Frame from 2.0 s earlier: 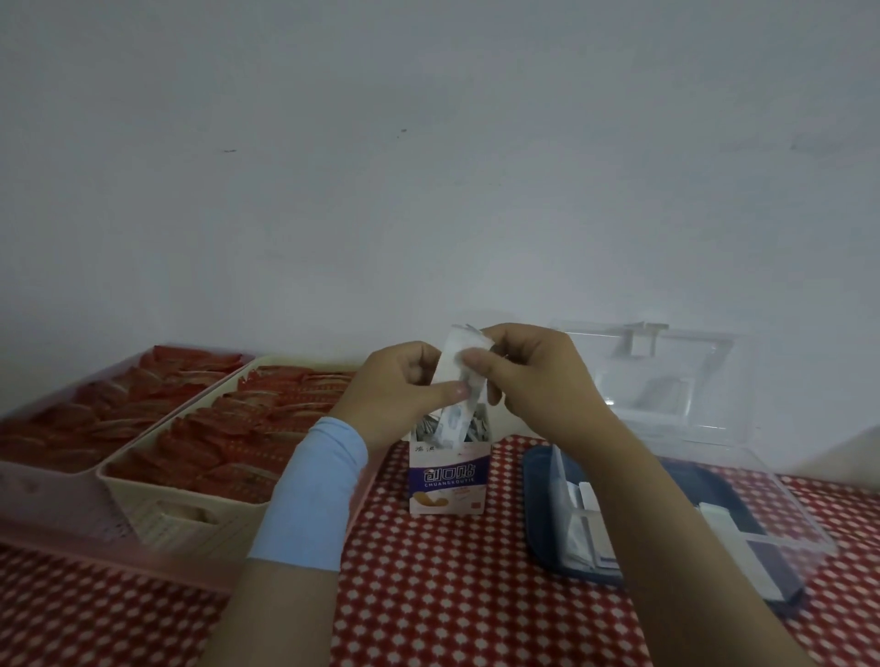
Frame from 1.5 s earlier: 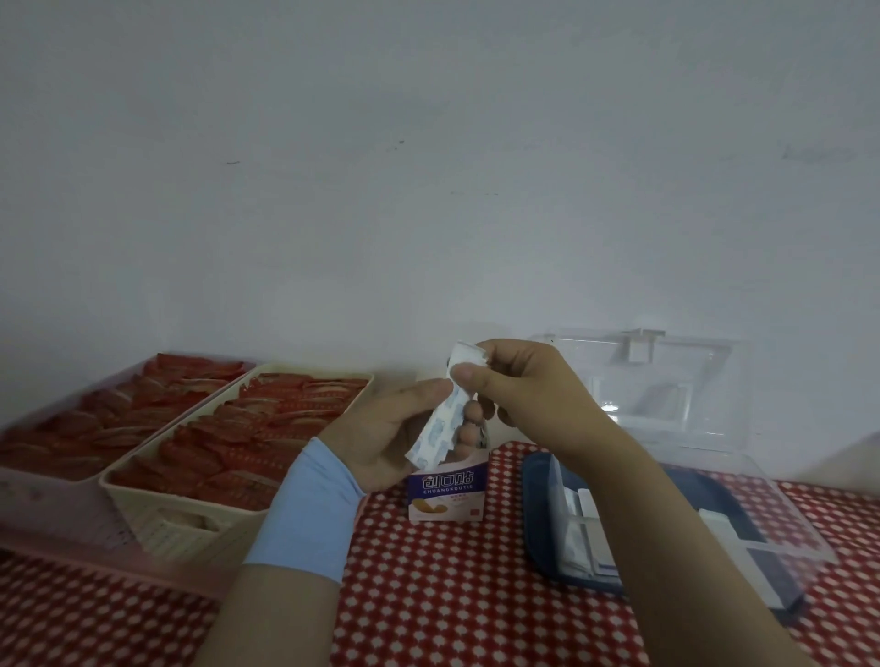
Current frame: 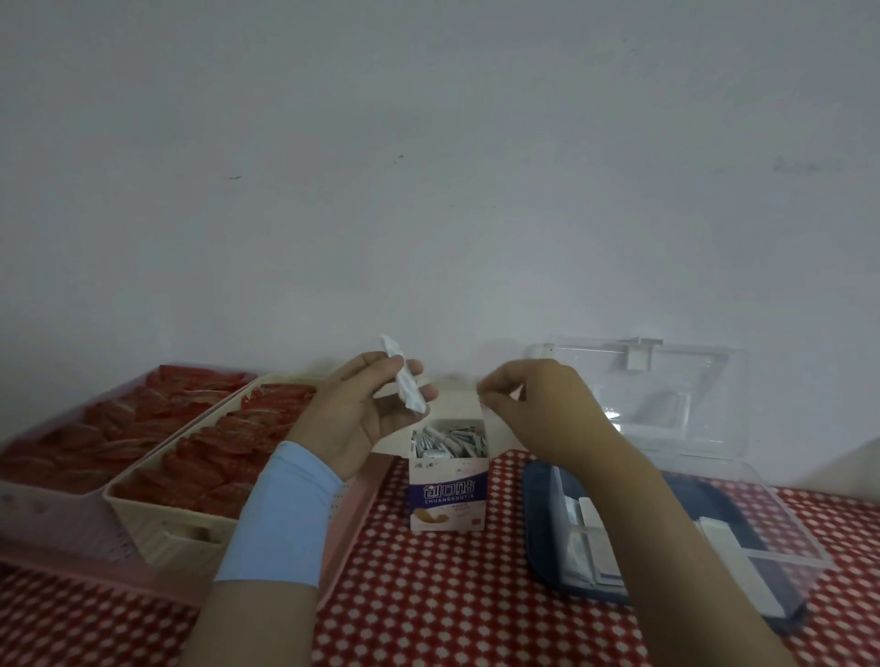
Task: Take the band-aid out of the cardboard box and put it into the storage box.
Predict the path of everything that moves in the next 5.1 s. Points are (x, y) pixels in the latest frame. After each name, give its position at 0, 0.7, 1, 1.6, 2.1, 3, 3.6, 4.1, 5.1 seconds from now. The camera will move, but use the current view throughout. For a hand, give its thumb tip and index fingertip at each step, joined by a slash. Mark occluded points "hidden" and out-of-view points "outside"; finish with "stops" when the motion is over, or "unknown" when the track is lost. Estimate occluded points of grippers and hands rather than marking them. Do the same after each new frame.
bunch of white wrapped band-aids: (404, 375) (391, 375) (391, 374) (462, 393) (476, 396) (731, 475) (780, 457) (753, 498) (690, 568)
white wrapped band-aids: hidden (445, 425) (465, 401) (469, 392) hidden hidden hidden hidden hidden
left hand: (406, 359)/(411, 362) (404, 364)/(397, 370) (402, 367)/(393, 369) (458, 378)/(482, 377) (467, 369)/(499, 375) (702, 420)/(699, 417) (718, 464)/(713, 452) (735, 502)/(688, 503) (678, 569)/(680, 535)
right hand: (481, 390)/(475, 382) (455, 397)/(450, 404) (487, 364)/(472, 362) (470, 352)/(459, 334) (448, 448)/(490, 412) (691, 399)/(672, 390) (757, 407)/(737, 409) (730, 456)/(724, 457) (653, 507)/(657, 504)

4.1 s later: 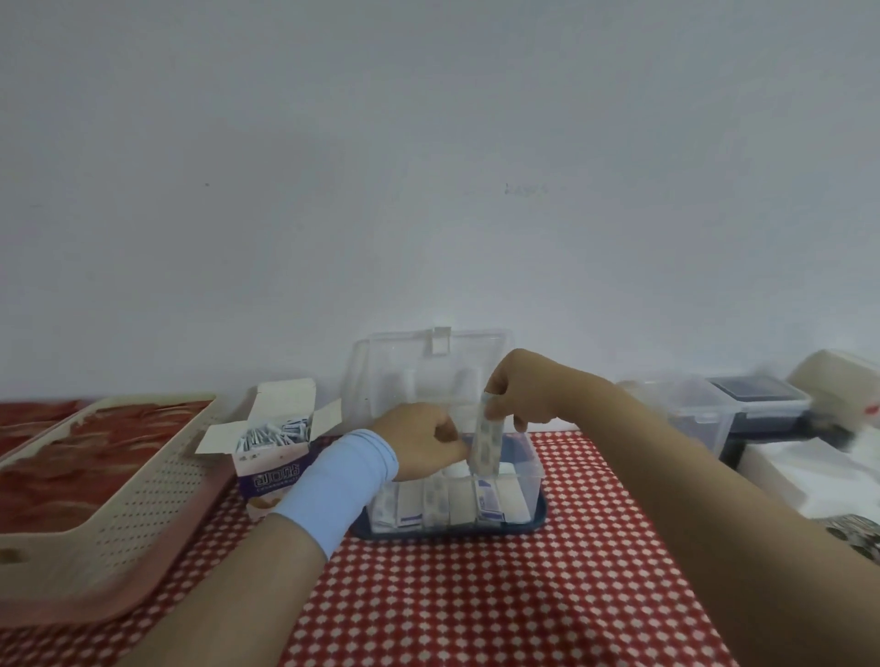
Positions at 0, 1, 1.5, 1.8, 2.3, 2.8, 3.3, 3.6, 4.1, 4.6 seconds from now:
bunch of white wrapped band-aids: (487, 437) (462, 500) stops
bunch of blue-printed band-aids: hidden hidden hidden hidden hidden hidden (287, 427) (278, 416) (276, 413) (277, 409)
left hand: (477, 443)/(460, 451) (447, 501)/(464, 477) (442, 479)/(454, 458) (328, 385)/(347, 380) (261, 459)/(267, 398) (252, 423)/(270, 402) (270, 420)/(279, 422) (276, 400)/(280, 396) (258, 398)/(262, 413) (273, 403)/(277, 398)
right hand: (489, 410)/(489, 412) (455, 461)/(461, 458) (464, 434)/(464, 443) (411, 371)/(396, 378) (281, 421)/(275, 419) (288, 420)/(284, 424) (293, 405)/(281, 400) (284, 382)/(267, 371) (283, 393)/(280, 386) (282, 378)/(273, 377)

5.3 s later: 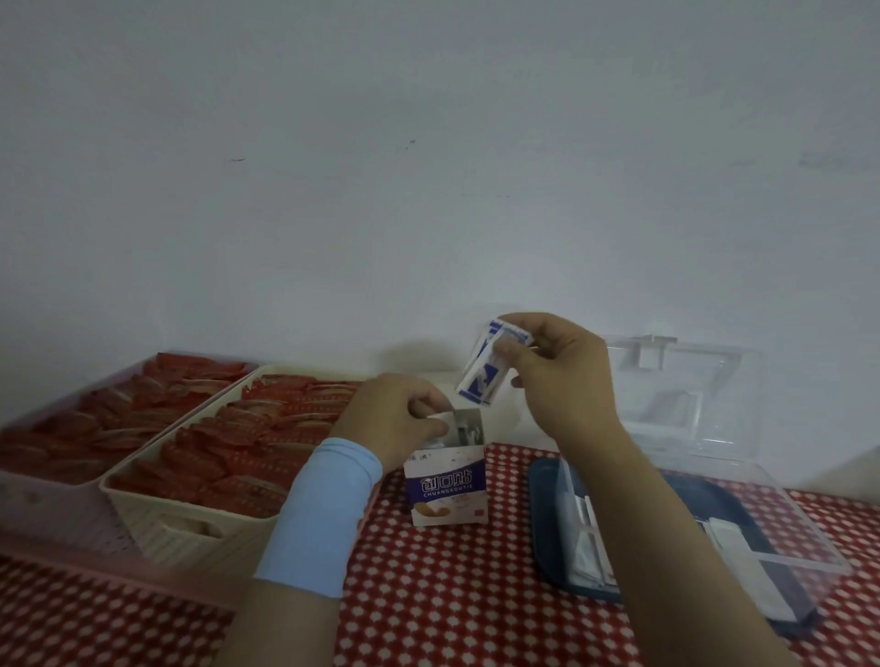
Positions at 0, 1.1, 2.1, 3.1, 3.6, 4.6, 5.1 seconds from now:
bunch of blue-printed band-aids: (492, 362) (649, 418) outside (742, 558) (745, 578) (768, 593) hidden
left hand: (447, 425)/(456, 413) (605, 381)/(632, 389) (833, 473)/(832, 471) (694, 555)/(663, 551) (745, 587)/(719, 529) (479, 421)/(482, 397) (457, 435)/(444, 384)
right hand: (502, 342)/(494, 324) (602, 490)/(636, 413) (824, 426)/(811, 400) (717, 519)/(719, 510) (714, 516)/(706, 499) (564, 397)/(538, 402) (472, 430)/(472, 423)

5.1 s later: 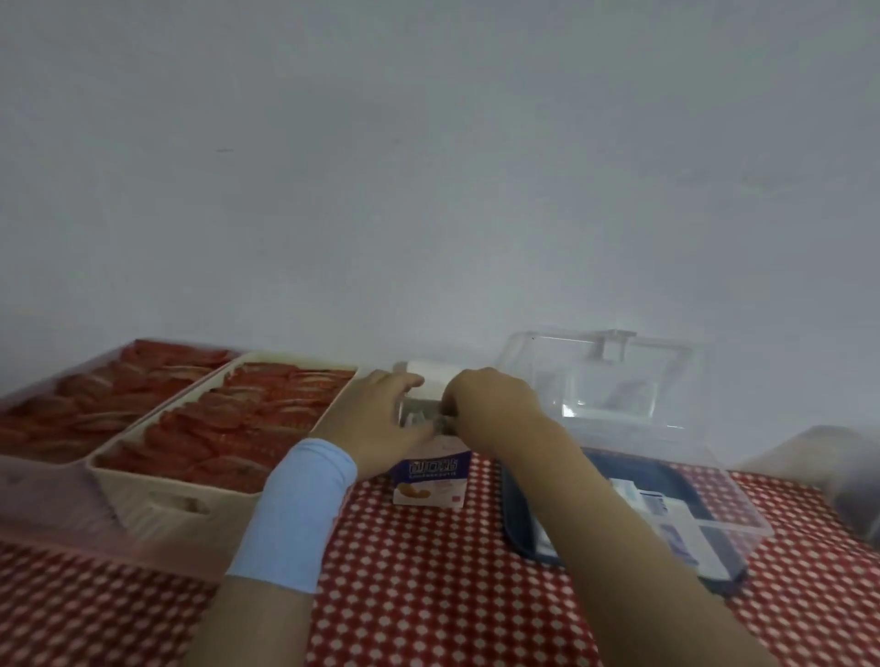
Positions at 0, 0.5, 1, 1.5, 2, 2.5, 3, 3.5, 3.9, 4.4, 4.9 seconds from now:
bunch of white wrapped band-aids: hidden (437, 414) (439, 383) (408, 400) (402, 385) (398, 382) (419, 408) (423, 392) (427, 447) (375, 494) (364, 490)
single wrapped band-aid: hidden hidden hidden hidden hidden (455, 446) (485, 470) (432, 525) (432, 525) (432, 525) (420, 474)
left hand: (434, 419)/(423, 372) (420, 402)/(433, 380) (441, 363)/(457, 371) (426, 382)/(420, 383) (416, 375)/(402, 373) (415, 354)/(402, 358) (432, 381)/(445, 386) (421, 372)/(439, 371) (433, 402)/(461, 385) (388, 465)/(384, 466) (372, 464)/(366, 474)
right hand: (449, 415)/(448, 409) (441, 384)/(437, 387) (469, 348)/(450, 337) (447, 360)/(436, 332) (437, 413)/(447, 414) (467, 353)/(453, 356) (436, 360)/(429, 342) (444, 355)/(442, 320) (434, 394)/(422, 383) (443, 507)/(442, 504) (437, 484)/(429, 501)

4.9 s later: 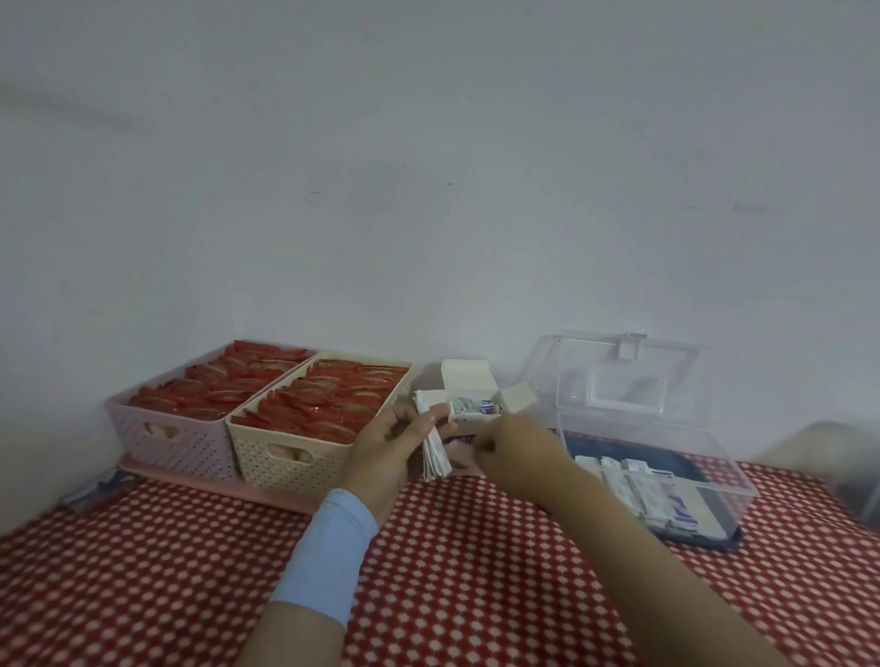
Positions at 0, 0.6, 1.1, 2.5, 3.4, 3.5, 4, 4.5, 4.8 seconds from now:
bunch of white wrapped band-aids: (432, 439) (493, 433) (593, 413) (677, 425) (697, 496) (695, 501) (707, 510) (716, 515) (712, 508)
left hand: (439, 419)/(432, 429) (492, 412)/(496, 416) (599, 382)/(613, 390) (708, 406)/(707, 408) (659, 468)/(648, 479) (652, 471)/(643, 477) (734, 482)/(714, 506) (756, 503)/(711, 516) (721, 474)/(679, 489)
right hand: (481, 450)/(475, 464) (494, 416)/(503, 421) (578, 475)/(606, 428) (698, 397)/(688, 398) (705, 455)/(691, 450) (702, 461)/(690, 454) (700, 462)/(703, 460) (709, 453)/(697, 463) (719, 460)/(710, 463)

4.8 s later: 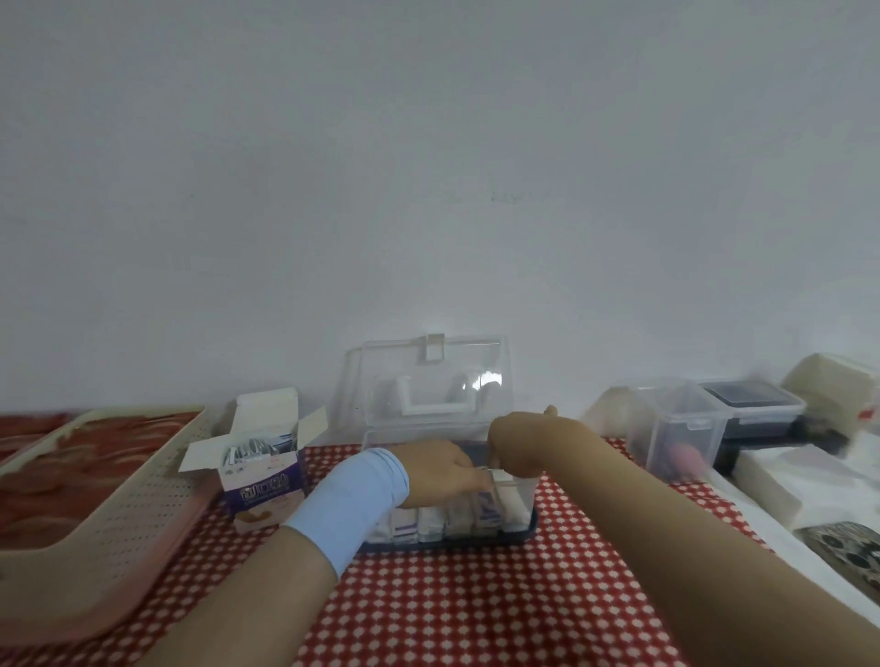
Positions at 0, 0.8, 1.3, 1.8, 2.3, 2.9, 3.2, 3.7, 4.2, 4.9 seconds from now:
white wrapped band-aids: hidden hidden hidden (251, 443) (243, 414) (205, 394) (202, 396) (188, 389) (202, 391) (216, 410)
blue-printed wrapped band-aids: hidden hidden hidden hidden hidden hidden (245, 434) (257, 405) (224, 413) hidden
left hand: (495, 474)/(474, 492) (304, 402)/(321, 397) (243, 480)/(252, 428) (245, 436)/(251, 413) (243, 405)/(244, 383) (204, 386)/(200, 378) (203, 385)/(199, 381) (185, 381)/(186, 375) (197, 381)/(228, 376) (212, 387)/(228, 403)
right hand: (516, 450)/(509, 455) (383, 388)/(380, 405) (260, 437)/(261, 441) (258, 437)/(255, 426) (256, 388)/(241, 382) (251, 438)/(244, 431) (241, 413)/(233, 407) (275, 369)/(250, 370) (231, 364)/(207, 342) (211, 374)/(201, 360)

